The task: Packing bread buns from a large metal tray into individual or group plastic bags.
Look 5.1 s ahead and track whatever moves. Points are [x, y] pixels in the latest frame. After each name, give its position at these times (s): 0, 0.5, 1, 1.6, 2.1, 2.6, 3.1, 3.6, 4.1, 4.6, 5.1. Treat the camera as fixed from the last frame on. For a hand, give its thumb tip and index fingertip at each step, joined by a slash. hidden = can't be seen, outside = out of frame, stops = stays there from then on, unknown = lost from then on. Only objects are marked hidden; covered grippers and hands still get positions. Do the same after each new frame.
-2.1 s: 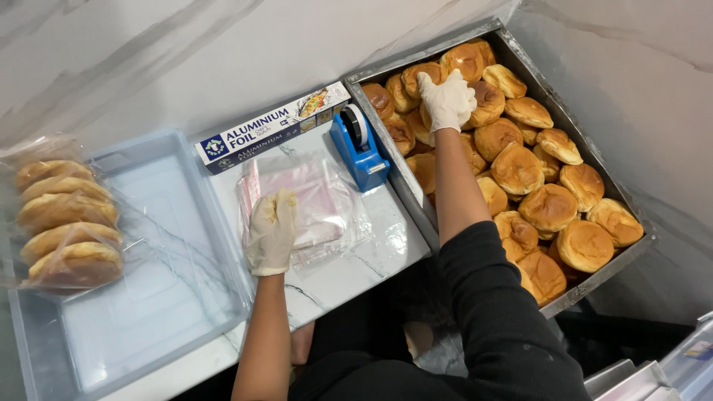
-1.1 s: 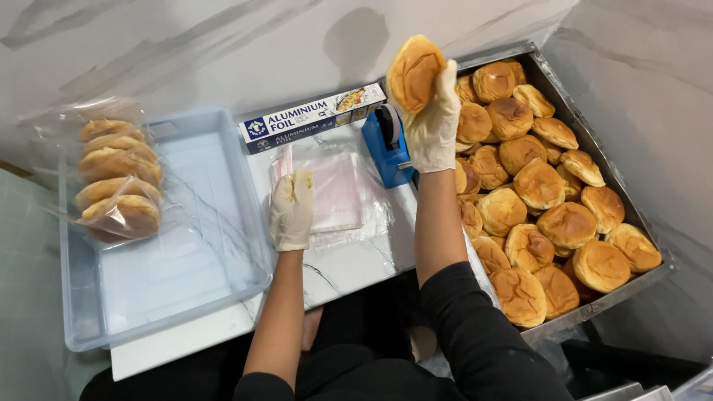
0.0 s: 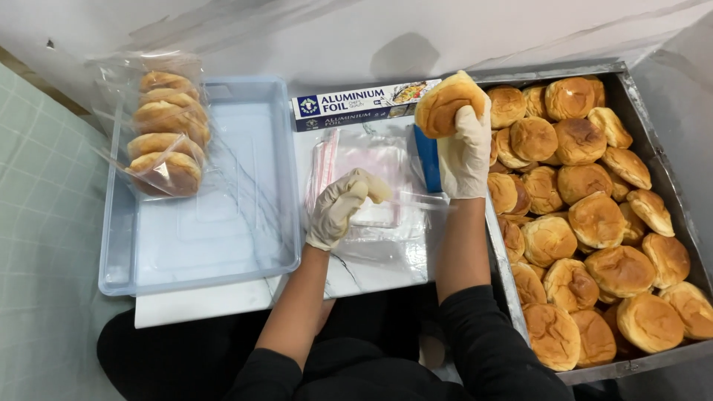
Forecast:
golden bread bun: [450, 106] [397, 147] [391, 163] [389, 172] [394, 157] [402, 129] [408, 117] [389, 138] [383, 149] [379, 149] [377, 148]
clear plastic bag: [384, 212] [378, 205] [379, 198] [380, 198] [384, 184] [389, 154] [394, 140] [387, 149] [379, 155] stops
left hand: [372, 194]/[376, 189] [370, 188]/[373, 191] [358, 179]/[362, 185] [356, 177]/[362, 178] [354, 170]/[344, 155] [318, 162]/[340, 143] [276, 169]/[316, 145] [299, 160]/[350, 141] [320, 159]/[347, 140] [327, 162]/[346, 142] [327, 163]/[343, 137]
right hand: [465, 103]/[444, 108] [401, 143]/[404, 100] [394, 154]/[388, 129] [395, 187]/[383, 139] [395, 151]/[391, 119] [414, 124]/[415, 95] [422, 110]/[429, 79] [408, 123]/[399, 100] [398, 125]/[393, 111] [394, 122]/[388, 114] [394, 126]/[396, 116]

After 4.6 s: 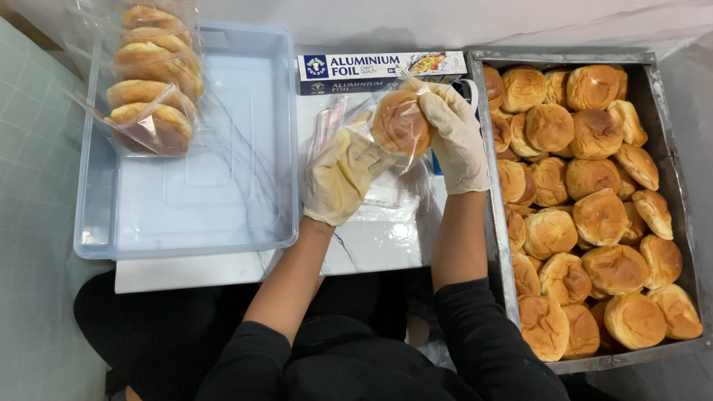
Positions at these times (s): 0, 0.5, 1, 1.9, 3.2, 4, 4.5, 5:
golden bread bun: [402, 124] [400, 122] [412, 117] [386, 162] [379, 152] [369, 169] [355, 143] [360, 140]
clear plastic bag: [394, 129] [392, 129] [404, 127] [381, 168] [379, 149] [369, 164] [355, 139] [361, 127]
left hand: [343, 131]/[365, 111] [345, 133]/[362, 105] [321, 130]/[335, 99] [378, 134]/[362, 83] [370, 104]/[364, 95] [347, 131]/[347, 111] [326, 108]/[325, 113] [312, 102]/[309, 87]
right hand: [424, 95]/[417, 85] [423, 100]/[424, 88] [429, 114]/[432, 74] [391, 173]/[387, 132] [402, 137]/[403, 111] [361, 147]/[361, 136] [400, 140]/[434, 74] [385, 141]/[370, 120]

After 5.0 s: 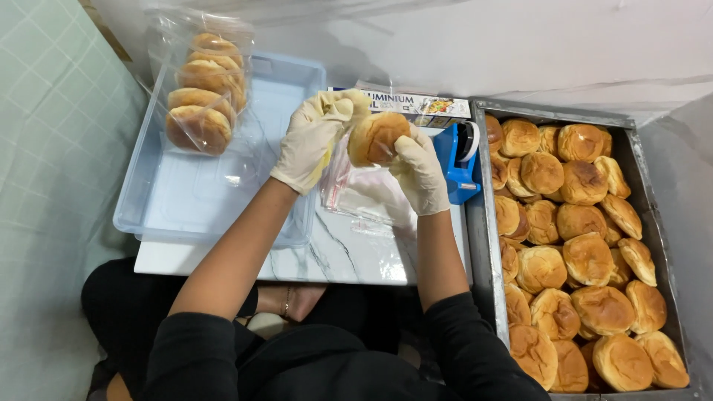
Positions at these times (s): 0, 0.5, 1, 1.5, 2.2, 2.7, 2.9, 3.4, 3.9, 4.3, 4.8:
golden bread bun: [379, 139] [383, 127] [370, 143] [364, 139] [361, 130] [358, 125] [361, 131] [366, 140] [363, 140] [366, 143] [381, 140]
clear plastic bag: [380, 128] [386, 115] [375, 126] [366, 126] [360, 116] [355, 110] [359, 116] [366, 128] [366, 131] [369, 132] [381, 127]
left hand: [344, 102]/[342, 93] [353, 151]/[348, 132] [349, 145]/[361, 130] [355, 150]/[350, 126] [352, 145]/[343, 116] [342, 141]/[333, 116] [348, 144]/[340, 115] [343, 128]/[345, 112] [342, 130]/[345, 110] [342, 127]/[346, 112] [355, 160]/[346, 121]
right hand: [400, 140]/[387, 126] [411, 128]/[401, 105] [402, 134]/[390, 129] [396, 134]/[396, 135] [398, 147]/[396, 142] [389, 151]/[393, 156] [417, 142]/[403, 131] [393, 133]/[388, 134] [392, 129]/[385, 119] [402, 140]/[396, 129] [417, 129]/[412, 123]

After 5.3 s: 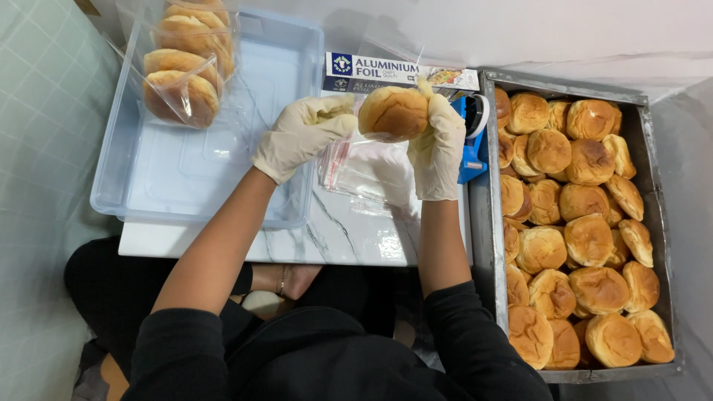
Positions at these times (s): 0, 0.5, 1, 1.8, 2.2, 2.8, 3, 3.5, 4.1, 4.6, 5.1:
golden bread bun: [393, 114] [380, 117] [394, 115] [389, 113] [379, 124] [367, 117] [370, 128] [353, 97] [347, 89] [347, 89] [355, 98]
clear plastic bag: [389, 101] [381, 107] [390, 102] [389, 99] [382, 108] [371, 102] [374, 111] [355, 80] [349, 74] [349, 73] [356, 83]
left hand: [357, 129]/[350, 103] [349, 111]/[332, 104] [356, 121]/[344, 93] [347, 118]/[334, 111] [358, 124]/[357, 102] [356, 126]/[346, 98] [367, 136]/[362, 106] [350, 107]/[330, 79] [328, 103]/[322, 78] [327, 103]/[321, 80] [336, 113]/[329, 83]
right hand: [435, 101]/[426, 94] [421, 106]/[413, 93] [444, 100]/[429, 87] [436, 96]/[425, 89] [416, 101]/[405, 96] [458, 92]/[428, 69] [429, 107]/[409, 88] [383, 139]/[384, 123] [358, 142]/[352, 130] [359, 133]/[350, 130] [419, 94]/[405, 113]

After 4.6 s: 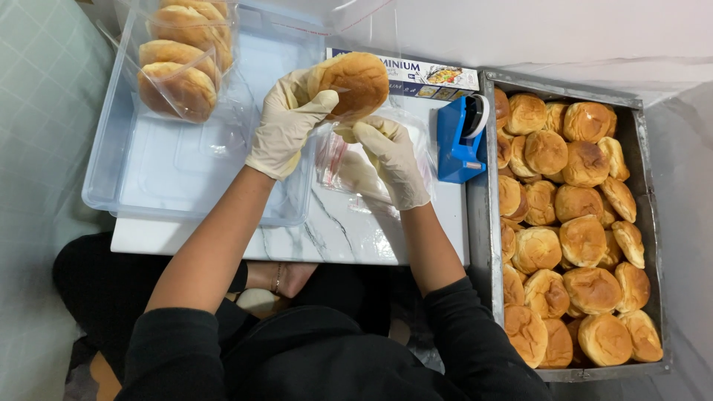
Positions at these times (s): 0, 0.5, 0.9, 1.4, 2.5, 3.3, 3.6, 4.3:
golden bread bun: [351, 86] [359, 95] [376, 113] [376, 113] [381, 108] [380, 112] stops
clear plastic bag: [353, 70] [360, 80] [376, 99] [378, 98] [383, 93] [382, 98] [383, 99] [379, 102]
left hand: [331, 99]/[325, 76] [339, 110]/[332, 80] [358, 106]/[352, 88] [350, 98]/[357, 82] [336, 110]/[355, 79] [328, 111]/[356, 74] [325, 121]/[347, 87] [363, 132]/[352, 82]
right hand: [361, 131]/[352, 128] [424, 94]/[409, 111] [388, 124]/[392, 102] [410, 111]/[396, 97] [424, 99]/[427, 111] [418, 109]/[426, 114] [420, 101]/[431, 113] [418, 102]/[424, 98]

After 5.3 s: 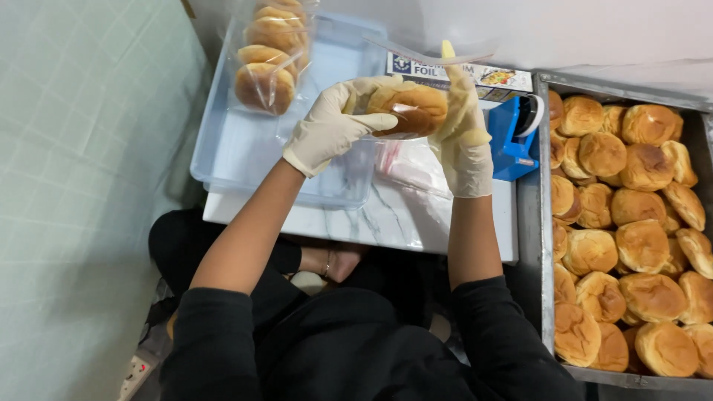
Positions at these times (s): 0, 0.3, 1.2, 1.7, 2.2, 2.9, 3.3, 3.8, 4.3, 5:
golden bread bun: [408, 110] [327, 125] [258, 116] [263, 123] [266, 119] [260, 109] [264, 107] [262, 107] [261, 97] [261, 97]
clear plastic bag: [413, 96] [331, 109] [260, 104] [264, 111] [265, 106] [262, 93] [264, 92] [265, 91] [263, 83] [263, 83]
left hand: [389, 124]/[394, 89] [313, 138]/[312, 102] [245, 133]/[222, 91] [239, 131]/[206, 70] [228, 116]/[175, 62] [214, 106]/[199, 77] [215, 80]/[211, 89] [206, 77]/[206, 82] [234, 109]/[195, 75] [260, 129]/[250, 140]
right hand: [455, 105]/[456, 63] [347, 139]/[350, 87] [279, 136]/[274, 85] [280, 137]/[282, 95] [280, 130]/[289, 86] [287, 124]/[300, 105] [288, 129]/[299, 103] [298, 129]/[306, 103] [300, 94]/[314, 76] [293, 101]/[300, 97]

